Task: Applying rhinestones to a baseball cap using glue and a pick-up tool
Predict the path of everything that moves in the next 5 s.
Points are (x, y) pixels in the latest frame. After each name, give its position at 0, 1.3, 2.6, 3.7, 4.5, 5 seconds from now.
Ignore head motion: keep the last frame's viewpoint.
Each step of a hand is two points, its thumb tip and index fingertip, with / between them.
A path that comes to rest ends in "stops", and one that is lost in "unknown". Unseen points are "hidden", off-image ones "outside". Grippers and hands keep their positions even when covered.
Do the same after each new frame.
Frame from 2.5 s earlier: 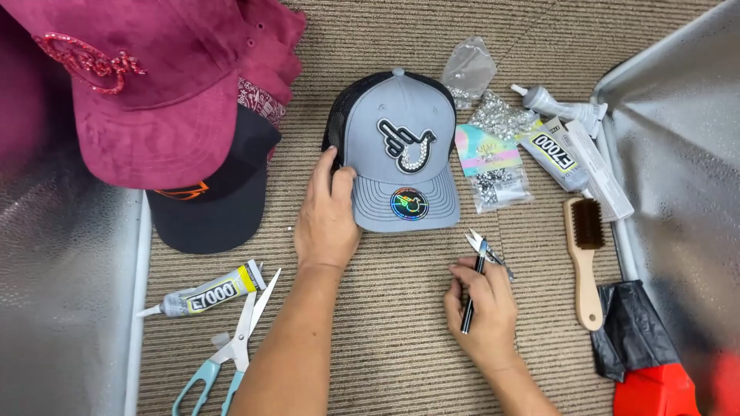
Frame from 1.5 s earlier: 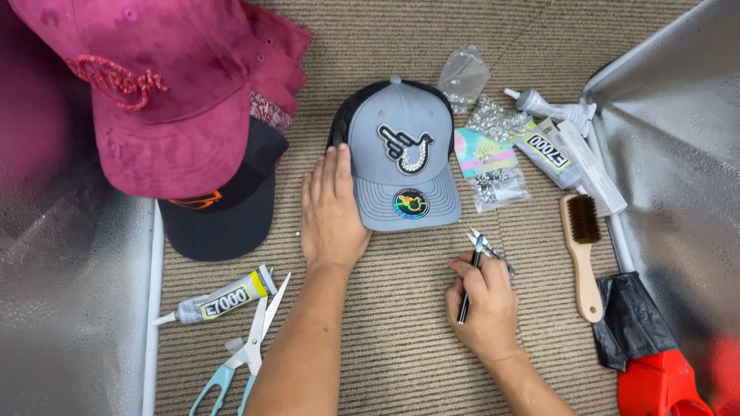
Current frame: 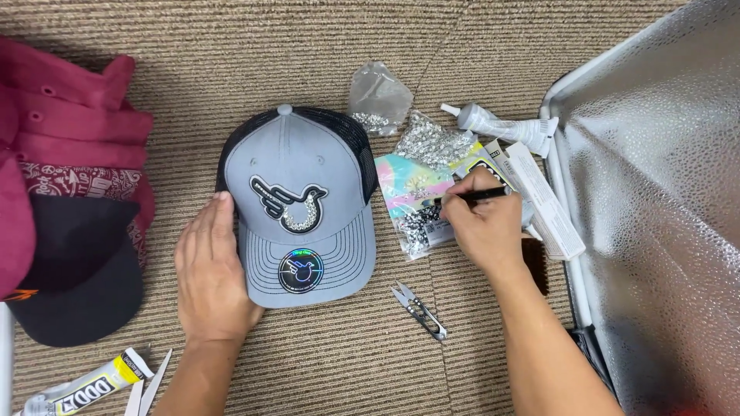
gray and black baseball cap: (297, 202) (294, 213) (266, 216) stops
black rhinestone pick-up pen: (474, 195) (454, 183) (289, 176) (284, 175) (291, 172) (293, 171)
left hand: (261, 258)/(221, 196) (267, 260)/(223, 220) (241, 259)/(226, 230) (233, 259)/(228, 234) (226, 263)/(228, 236) (223, 265)/(229, 239)
right hand: (452, 204)/(449, 203) (444, 184)/(443, 183) (262, 182)/(265, 182) (257, 180)/(266, 181) (263, 177)/(273, 179) (264, 175)/(273, 176)

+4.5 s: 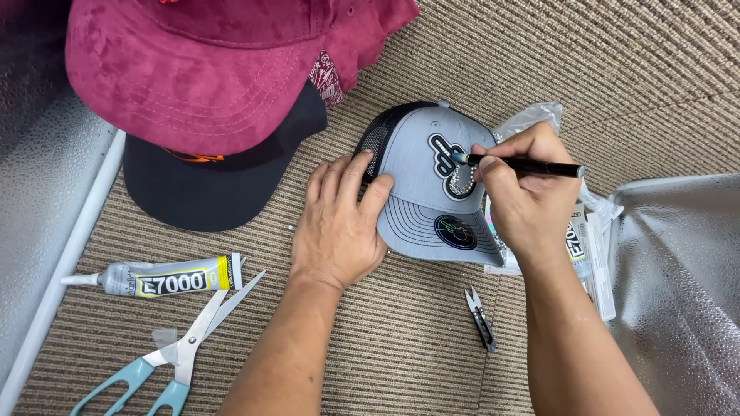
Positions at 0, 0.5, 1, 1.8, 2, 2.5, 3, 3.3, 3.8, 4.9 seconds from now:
gray and black baseball cap: (434, 180) (433, 179) (434, 179) (434, 178) (433, 179) (445, 189) (459, 193) (458, 192) (461, 194) (472, 215)
black rhinestone pick-up pen: (518, 164) (523, 165) (517, 165) (516, 163) (516, 164) (563, 346) (460, 362) (456, 354) (443, 354) (417, 329)
E7000 glue tube: (171, 277) (171, 277) (171, 277) (171, 277) (171, 277) (171, 277) (171, 277) (171, 277) (171, 277) (184, 264)
left hand: (375, 203)/(387, 181) (371, 203)/(386, 184) (370, 203)/(387, 184) (367, 205)/(388, 185) (371, 204)/(388, 186) (396, 220)/(389, 182) (397, 224)/(394, 186) (403, 230)/(393, 188) (408, 237)/(392, 192) (189, 304)/(199, 252)
right hand: (486, 154)/(492, 160) (490, 153)/(496, 158) (485, 153)/(490, 158) (482, 152)/(488, 157) (483, 153)/(486, 158) (543, 328)/(560, 315) (439, 354)/(457, 336) (439, 350)/(452, 333) (436, 363)/(435, 335) (439, 346)/(446, 332)

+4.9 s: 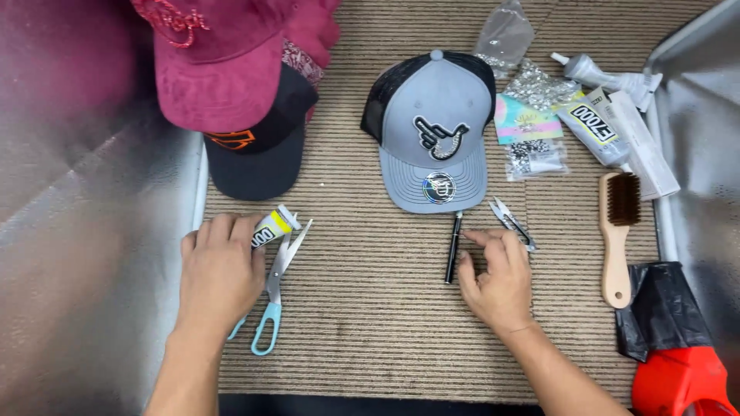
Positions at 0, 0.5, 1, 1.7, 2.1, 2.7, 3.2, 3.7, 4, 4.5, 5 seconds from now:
gray and black baseball cap: (431, 128) (431, 128) (431, 128) (439, 132) (439, 129) (417, 133) (411, 136) stops
E7000 glue tube: (257, 235) (498, 311) (544, 296) (535, 276) (590, 254) (524, 36) (476, 52) (467, 58) (465, 63) (462, 68) (463, 70)
small white glue tube cap: hidden hidden (423, 307) (314, 260) stops
left hand: (261, 253)/(257, 219) (467, 341)/(476, 284) (412, 314)/(427, 316) (422, 220)/(392, 166) (376, 194)/(382, 164) (367, 179)/(354, 155) stops
right hand: (466, 253)/(466, 237) (486, 316)/(473, 288) (517, 307)/(518, 275) (511, 285)/(515, 254) (569, 260)/(566, 233) (466, 83)/(468, 47) (437, 90)/(432, 66) (430, 96)/(424, 71) (429, 100)/(423, 73) (425, 100)/(421, 79) (424, 98)/(425, 80)

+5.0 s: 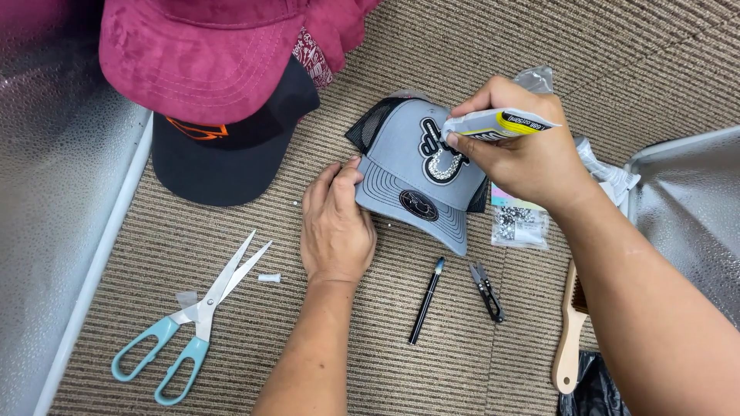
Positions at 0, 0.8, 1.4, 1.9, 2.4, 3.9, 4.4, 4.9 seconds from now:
E7000 glue tube: (499, 125) (502, 122) (504, 119) (506, 119) (509, 114) (514, 109) (510, 121) (504, 137)
right hand: (453, 140)/(463, 122) (455, 138)/(466, 125) (455, 141)/(466, 128) (455, 142)/(471, 132) (457, 139)/(478, 132) (460, 135)/(475, 127) (458, 139)/(469, 132) (458, 148)/(479, 142)

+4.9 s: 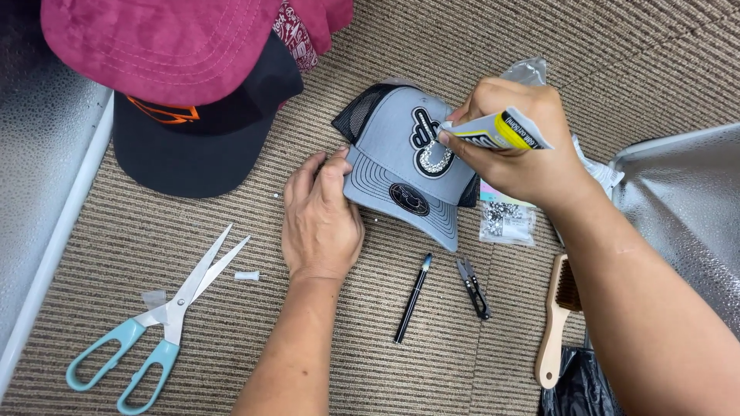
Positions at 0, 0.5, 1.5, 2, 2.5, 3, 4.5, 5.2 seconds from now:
E7000 glue tube: (495, 131) (492, 137) (490, 134) (561, 130) (534, 154) (521, 155) (519, 160) (522, 161)
right hand: (447, 140)/(470, 134) (446, 143)/(466, 138) (445, 139)/(466, 135) (482, 141)/(495, 105) (466, 155)/(486, 140) (458, 155)/(479, 144) (456, 157)/(482, 153) (459, 159)/(484, 153)

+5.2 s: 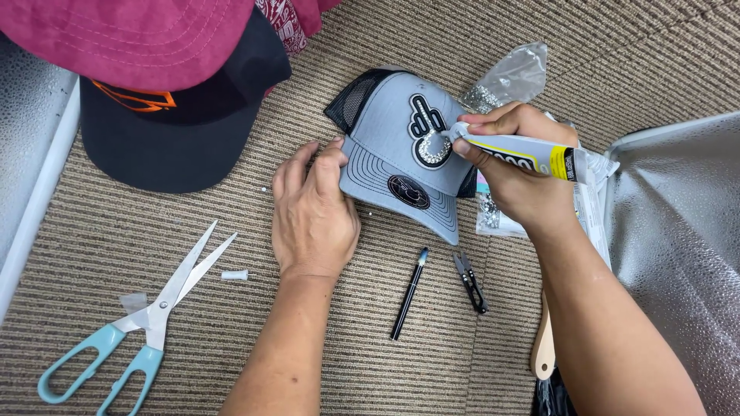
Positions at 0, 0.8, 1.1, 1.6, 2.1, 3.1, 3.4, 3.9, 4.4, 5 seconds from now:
E7000 glue tube: (518, 153) (535, 150) (523, 151) (525, 150) (529, 148) (531, 147) (531, 148) (535, 144) (536, 147) (538, 149)
right hand: (453, 149)/(479, 144) (464, 147)/(490, 139) (456, 149)/(481, 141) (458, 147)/(484, 144) (460, 145)/(487, 144) (461, 147)/(488, 143) (461, 147)/(489, 145) (464, 145)/(490, 137) (468, 156)/(492, 137) (472, 148)/(492, 136)

